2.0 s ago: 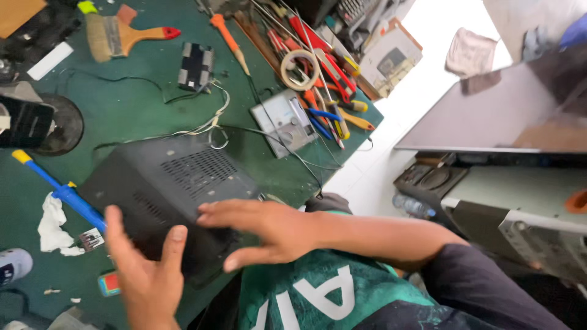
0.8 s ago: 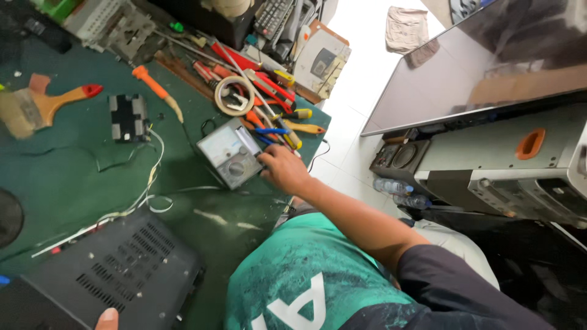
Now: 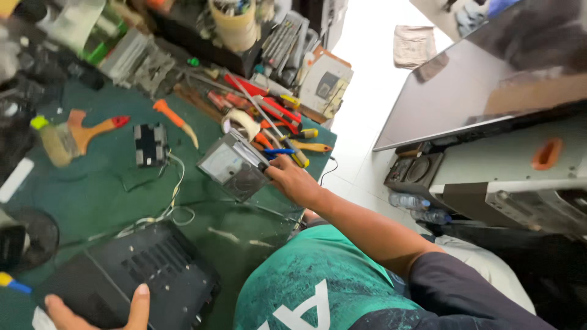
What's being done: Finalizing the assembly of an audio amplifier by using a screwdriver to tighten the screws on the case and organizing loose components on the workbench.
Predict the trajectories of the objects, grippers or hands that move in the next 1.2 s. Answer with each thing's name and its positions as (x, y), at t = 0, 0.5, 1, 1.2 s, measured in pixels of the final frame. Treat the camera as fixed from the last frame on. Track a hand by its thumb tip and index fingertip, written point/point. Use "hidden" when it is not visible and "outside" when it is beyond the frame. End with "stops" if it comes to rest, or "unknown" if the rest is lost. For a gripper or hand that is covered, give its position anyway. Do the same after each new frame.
black amplifier case: hidden (128, 290) (119, 295) (118, 297)
gray analog multimeter: (236, 166) (243, 143) (246, 104) (252, 150)
right hand: (274, 186)/(270, 179) (276, 176)/(280, 168) (278, 144)/(287, 124) (295, 181)/(297, 164)

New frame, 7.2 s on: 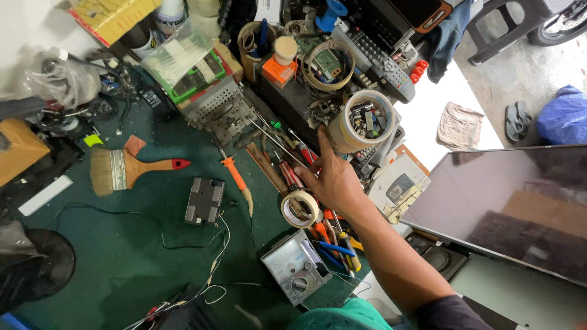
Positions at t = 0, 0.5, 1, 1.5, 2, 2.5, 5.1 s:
black amplifier case: hidden hidden outside outside (210, 328) outside hidden
clear plastic bag of parts: (60, 81) (60, 81) (60, 81) (60, 81) (50, 67) (70, 199) (57, 214)
right hand: (302, 175)/(324, 135) (297, 188)/(318, 145) (263, 206)/(266, 169) (128, 146)/(102, 114) (70, 90)/(67, 85) (96, 220)/(97, 215) (120, 68)/(132, 67)

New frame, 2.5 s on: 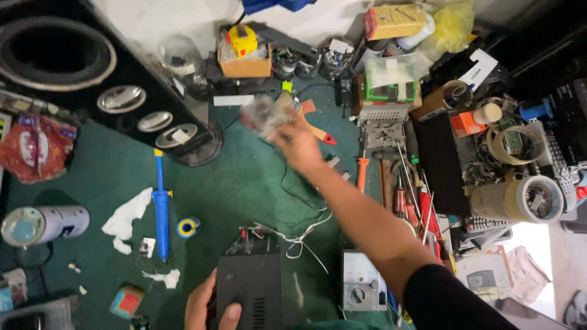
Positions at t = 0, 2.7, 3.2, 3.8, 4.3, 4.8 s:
black amplifier case: (249, 284) hidden hidden (251, 279) (262, 299) (263, 310)
clear plastic bag of parts: (264, 115) (239, 118) stops
small clear jar of components: (337, 57) (337, 57) (337, 49) (334, 73) (254, 161) (242, 163)
small white rectangular piece: (340, 46) (340, 46) (340, 46) (348, 60) (257, 154) (237, 163)
short bent wire loop: hidden hidden hidden hidden (236, 165) (217, 171)
right hand: (272, 139)/(276, 136) (355, 56)/(356, 60) (348, 52)/(341, 57) (361, 78)/(348, 79) (274, 168)/(263, 166) (264, 181)/(271, 162)

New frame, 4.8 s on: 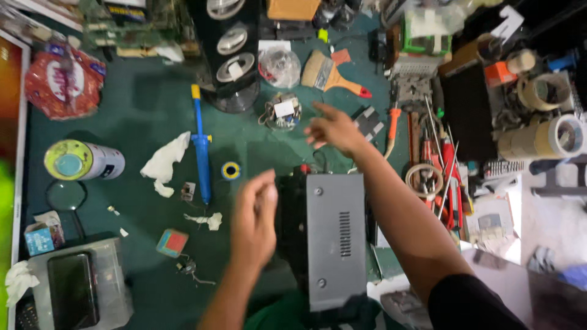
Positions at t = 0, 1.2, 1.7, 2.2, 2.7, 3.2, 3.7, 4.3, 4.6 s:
small white rectangular piece: (284, 108) (284, 108) (284, 108) (284, 108) (284, 108) (303, 93) (307, 119) stops
short bent wire loop: (264, 116) (264, 116) (264, 116) (264, 116) (265, 118) (264, 114) (248, 116) (252, 120) (252, 120)
bunch of small electronic components: hidden hidden hidden hidden hidden hidden hidden (295, 100) (318, 96)
left hand: (273, 198)/(273, 181) (274, 120)/(275, 117) (267, 145)/(266, 141) (262, 147)/(267, 144) (267, 132)/(263, 115) (256, 128)/(255, 124) (253, 137)/(250, 131) (275, 152)/(275, 145) (266, 146)/(270, 138)
right hand: (314, 126)/(316, 109) (375, 206)/(372, 194) (363, 203)/(359, 198) (364, 209)/(359, 200) (307, 121)/(307, 113) (307, 103)/(310, 90) (301, 112)/(300, 87) (296, 116)/(295, 104) (317, 99)/(324, 94)

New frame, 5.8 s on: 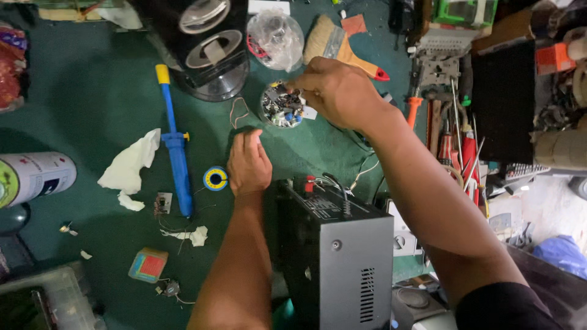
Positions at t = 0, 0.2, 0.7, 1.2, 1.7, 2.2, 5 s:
small metal component: hidden hidden hidden (317, 76) (308, 85) hidden hidden
long screwdriver with black and yellow handle: (474, 170) hidden hidden hidden hidden hidden (478, 228)
right hand: (307, 95)/(289, 92) (290, 137)/(277, 86) (290, 135)/(275, 123) (314, 91)/(316, 80) (318, 93)/(312, 86) (284, 115)/(288, 114) (492, 299)/(484, 285)

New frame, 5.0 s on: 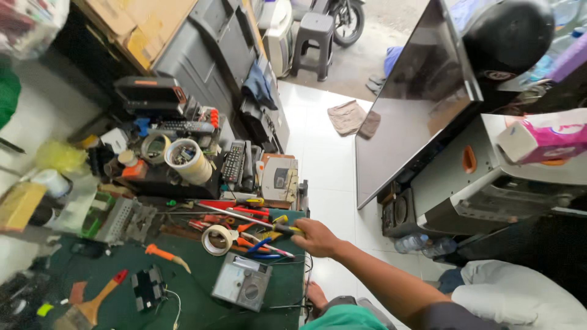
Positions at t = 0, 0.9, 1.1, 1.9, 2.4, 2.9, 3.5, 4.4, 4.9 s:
long screwdriver with black and yellow handle: (257, 222) outside outside outside outside outside outside outside outside
right hand: (293, 243)/(292, 237) outside outside outside/(238, 306) outside outside outside outside outside

